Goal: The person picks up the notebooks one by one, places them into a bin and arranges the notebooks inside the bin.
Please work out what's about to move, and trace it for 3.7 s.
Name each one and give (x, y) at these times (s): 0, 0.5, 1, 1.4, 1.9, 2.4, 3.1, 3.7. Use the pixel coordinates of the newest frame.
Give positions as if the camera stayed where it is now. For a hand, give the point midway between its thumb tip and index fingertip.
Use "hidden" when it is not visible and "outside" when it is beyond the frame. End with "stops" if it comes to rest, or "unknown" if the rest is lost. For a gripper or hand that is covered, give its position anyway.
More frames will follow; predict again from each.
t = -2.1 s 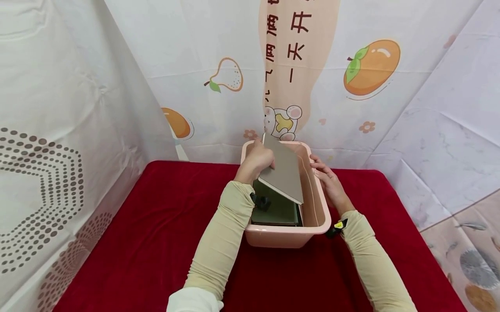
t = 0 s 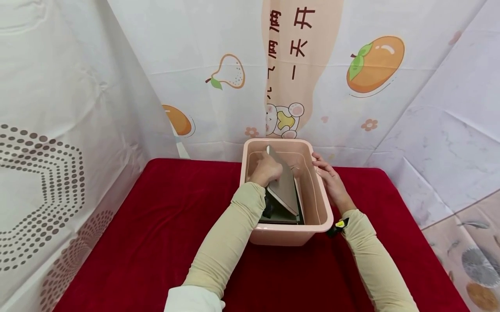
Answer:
gray notebook: (284, 181) (284, 184) (284, 185) (284, 187) (282, 189) (279, 193) (275, 193) (275, 193)
left hand: (269, 165) (271, 162) (271, 164) (269, 165) (268, 165) (271, 163) (280, 151) (267, 135)

